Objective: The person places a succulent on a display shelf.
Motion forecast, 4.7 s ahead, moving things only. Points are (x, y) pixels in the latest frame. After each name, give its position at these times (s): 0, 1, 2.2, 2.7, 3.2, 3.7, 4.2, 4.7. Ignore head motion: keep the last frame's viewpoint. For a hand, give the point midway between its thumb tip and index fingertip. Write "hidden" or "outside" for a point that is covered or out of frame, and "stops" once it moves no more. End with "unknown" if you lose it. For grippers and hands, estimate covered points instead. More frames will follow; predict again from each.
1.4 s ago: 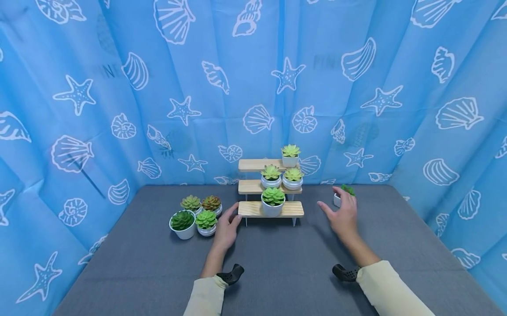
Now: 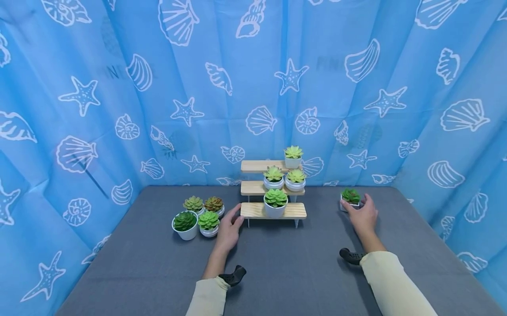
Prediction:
dark green succulent in square white pot: (349, 200) (352, 201) (342, 208) (331, 210) (321, 209) (310, 206) (300, 206) (296, 203)
right hand: (361, 198) (361, 203) (353, 211) (344, 213) (333, 210) (320, 207) (312, 205) (308, 205)

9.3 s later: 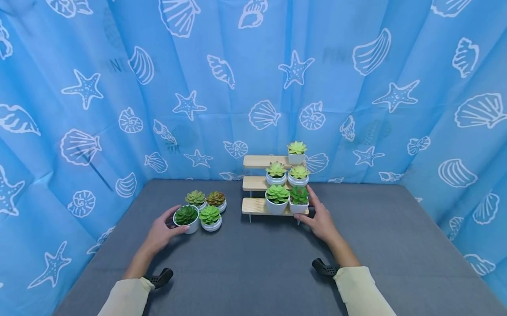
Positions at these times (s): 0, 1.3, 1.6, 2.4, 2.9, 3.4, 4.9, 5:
dark green succulent in large round white pot: (187, 219) (198, 199) (217, 198) (249, 199) stops
left hand: (189, 216) (199, 195) (217, 194) (252, 195) (253, 194) (249, 194) (210, 211) (210, 214)

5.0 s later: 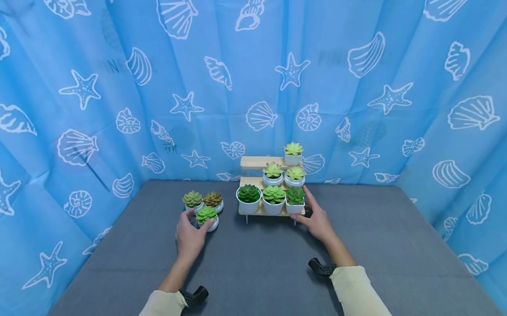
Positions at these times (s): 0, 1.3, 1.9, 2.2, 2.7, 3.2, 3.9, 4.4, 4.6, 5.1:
bright green succulent in small round white pot: (207, 219) (210, 214) (212, 193) (218, 185) (230, 175) (237, 175) (242, 174) (245, 174) (247, 174) (251, 175)
left hand: (207, 214) (215, 214) (218, 192) (224, 184) (235, 175) (241, 175) (242, 176) (245, 176) stops

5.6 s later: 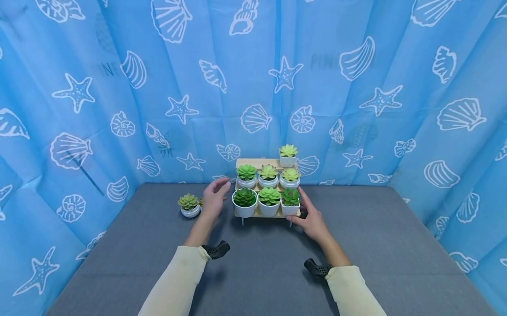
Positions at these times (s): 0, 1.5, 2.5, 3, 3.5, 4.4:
olive green succulent in small round white pot: (189, 205) (189, 205) (189, 205) (189, 205) (189, 204) (193, 177)
left hand: (233, 181) (193, 195) (193, 202) (194, 205) (193, 204) (198, 177)

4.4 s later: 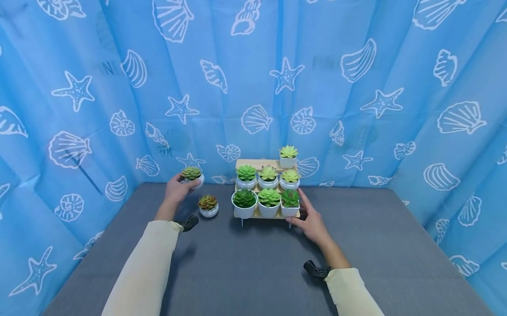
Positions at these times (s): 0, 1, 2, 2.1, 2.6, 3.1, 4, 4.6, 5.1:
olive green succulent in small round white pot: (193, 177) (225, 159) (236, 155) (237, 155) (246, 155) (251, 154) (264, 156) stops
left hand: (198, 177) (233, 159) (236, 157) (237, 157) (245, 158) (251, 158) (261, 162) (244, 162) (222, 174)

